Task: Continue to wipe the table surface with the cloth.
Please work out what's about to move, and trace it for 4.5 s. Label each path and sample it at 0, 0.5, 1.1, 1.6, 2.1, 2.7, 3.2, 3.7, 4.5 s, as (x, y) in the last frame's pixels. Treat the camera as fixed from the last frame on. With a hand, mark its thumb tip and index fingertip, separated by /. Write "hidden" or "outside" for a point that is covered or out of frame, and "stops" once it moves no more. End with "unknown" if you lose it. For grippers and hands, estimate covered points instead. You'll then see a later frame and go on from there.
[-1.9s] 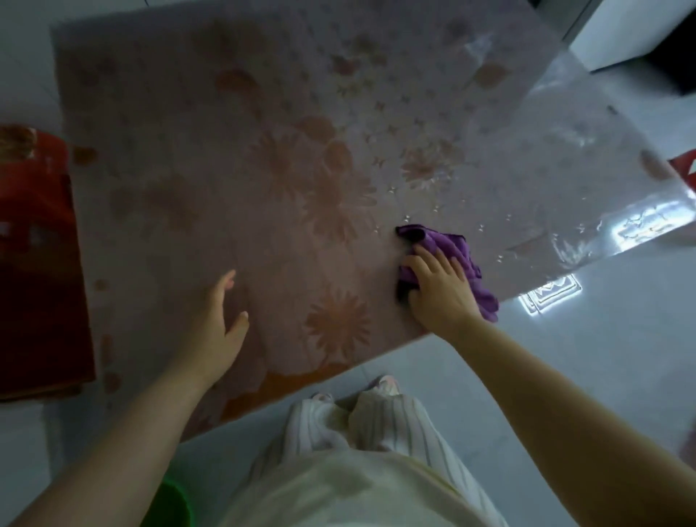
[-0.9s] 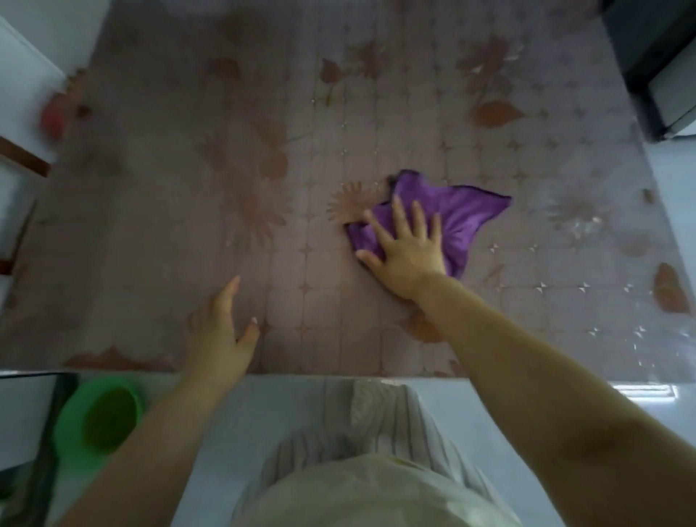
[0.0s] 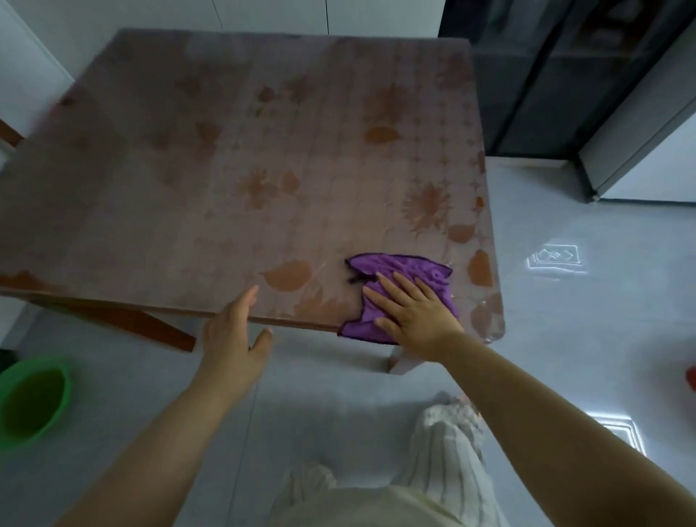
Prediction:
purple cloth: (397, 296) (461, 269) (456, 219) (447, 97) (427, 120) (440, 65) (424, 61) (401, 60) (331, 68)
left hand: (265, 332)/(254, 287) (473, 256)/(438, 239) (455, 198)/(414, 206) (416, 153)/(379, 164) (419, 112)/(395, 123) (463, 77)/(443, 87) (435, 69)/(420, 77) (433, 50)/(426, 58) (365, 63)/(356, 74)
right hand: (376, 315)/(370, 282) (458, 321)/(425, 304) (471, 257)/(439, 254) (430, 108)/(410, 99) (457, 130)/(435, 139) (461, 76)/(439, 89) (439, 59)/(425, 77) (429, 56)/(425, 70) (353, 64)/(345, 76)

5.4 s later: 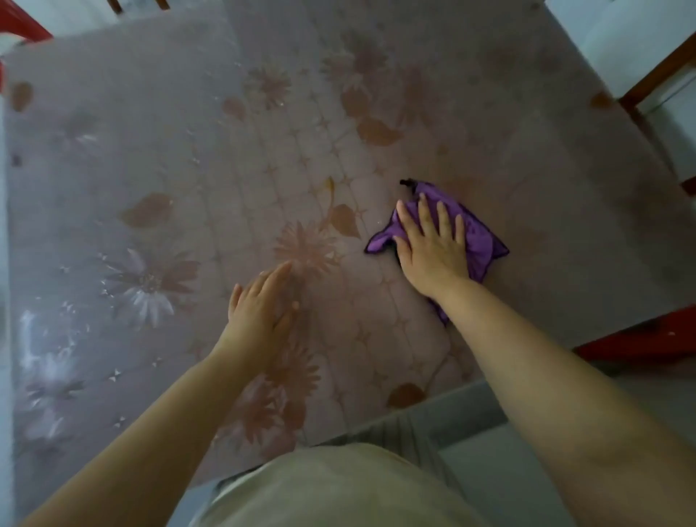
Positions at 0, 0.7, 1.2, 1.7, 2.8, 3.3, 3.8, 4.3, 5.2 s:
purple cloth: (438, 241) (394, 251) (422, 276) (530, 229) (591, 258) (653, 240) (623, 180) (598, 129) (522, 155)
left hand: (293, 298)/(287, 257) (237, 269)/(226, 231) (386, 262)/(374, 231) (435, 266)/(417, 233) (541, 233)/(528, 199) (639, 220)/(609, 189) (615, 244)/(585, 213) (588, 209)/(557, 196) (608, 240)/(577, 241)
right hand: (398, 234)/(404, 202) (362, 269)/(353, 235) (397, 321)/(369, 302) (490, 255)/(472, 224) (566, 301)/(533, 275) (662, 287)/(614, 278) (605, 209)/(576, 190) (594, 158)/(579, 148) (533, 187)/(492, 175)

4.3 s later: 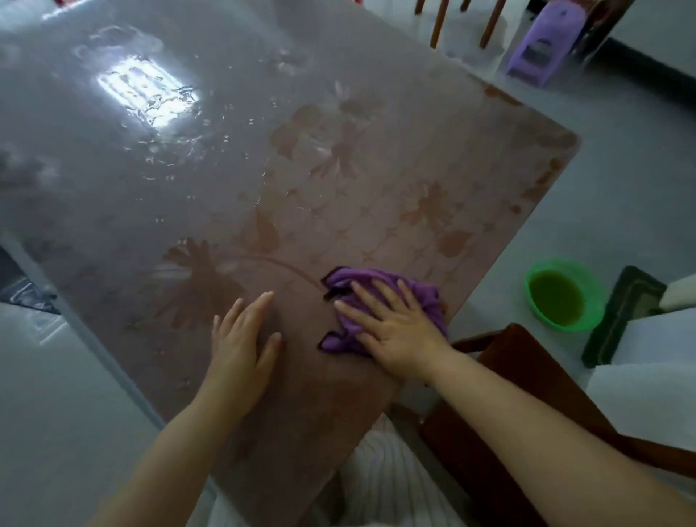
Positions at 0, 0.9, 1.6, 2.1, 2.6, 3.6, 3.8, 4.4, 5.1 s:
purple cloth: (383, 311) (321, 257) (428, 140) (282, 151) (311, 146) (432, 149) (503, 169) (512, 126) (500, 112)
left hand: (275, 331)/(269, 290) (220, 344)/(197, 307) (362, 217)/(333, 190) (334, 267)/(296, 249) (277, 299)/(231, 282) (431, 205)/(396, 194) (479, 183)/(448, 173) (489, 144)/(459, 133) (521, 90)/(499, 88)
right hand: (356, 327)/(342, 296) (290, 280)/(279, 237) (408, 158)/(390, 136) (261, 172)/(241, 158) (288, 160)/(272, 141) (432, 177)/(404, 168) (525, 193)/(501, 198) (536, 154)/(515, 163) (531, 123)/(512, 133)

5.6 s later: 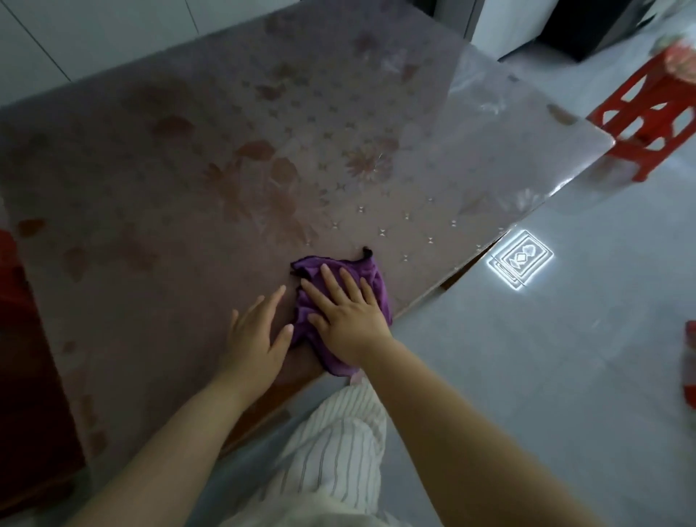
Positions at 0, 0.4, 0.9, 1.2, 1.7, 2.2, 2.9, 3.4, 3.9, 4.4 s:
purple cloth: (339, 310) (466, 212) (358, 137) (374, 173) (347, 154) (439, 154) (345, 223) (335, 254) (309, 230) (495, 191)
left hand: (286, 319)/(279, 281) (322, 216)/(313, 183) (300, 220)/(274, 200) (313, 204)/(284, 184) (329, 207)/(293, 201) (289, 242)/(258, 225) (261, 282)/(227, 256) (338, 251)/(311, 221) (330, 206)/(284, 198) (525, 169)/(479, 154)
right hand: (307, 310)/(303, 276) (437, 203)/(441, 182) (331, 143)/(325, 124) (361, 195)/(341, 177) (329, 178)/(312, 159) (413, 160)/(402, 141) (321, 244)/(307, 209) (326, 306)/(303, 262) (555, 197)/(549, 174) (630, 162)/(625, 130)

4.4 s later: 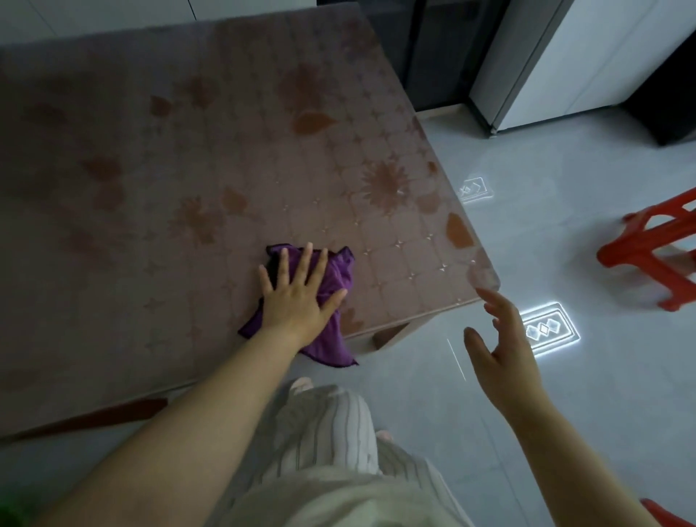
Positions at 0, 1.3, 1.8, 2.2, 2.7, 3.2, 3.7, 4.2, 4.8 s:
purple cloth: (304, 301) (337, 227) (314, 225) (305, 222) (361, 167) (257, 180) (234, 167) (348, 160) (178, 268)
left hand: (342, 289)/(320, 248) (364, 221)/(332, 196) (327, 203)/(302, 184) (255, 196)/(239, 166) (241, 184)/(219, 149) (219, 190)/(195, 155) (210, 206)/(182, 171) (147, 247)/(106, 219) outside
right hand: (466, 331)/(474, 290) (421, 240)/(410, 196) (378, 250)/(361, 203) (272, 216)/(278, 186) (344, 146)/(350, 128) (228, 191)/(217, 172) (204, 172)/(200, 148) (322, 149)/(328, 130) (156, 262)/(155, 234)

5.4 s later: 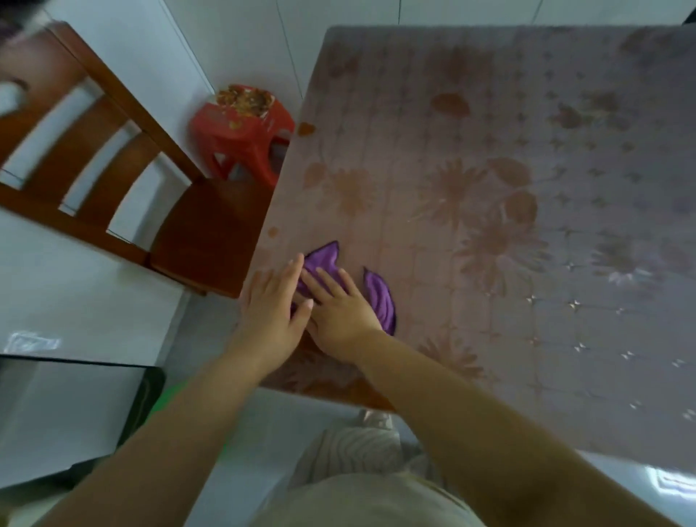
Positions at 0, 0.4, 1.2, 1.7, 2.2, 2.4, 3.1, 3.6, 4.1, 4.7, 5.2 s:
purple cloth: (343, 296) (369, 302) (337, 346) (490, 358) (536, 357) (552, 354) (594, 362) outside outside outside outside
left hand: (308, 292)/(295, 247) (311, 307)/(295, 263) (339, 327)/(331, 278) (407, 348)/(404, 299) (468, 309)/(466, 258) (480, 309)/(484, 258) (617, 360)/(600, 308) outside outside outside outside
right hand: (299, 314)/(289, 283) (323, 314)/(319, 279) (302, 342)/(326, 293) (472, 327)/(486, 295) (501, 342)/(518, 304) (498, 330)/(553, 297) (691, 408)/outside outside outside outside outside

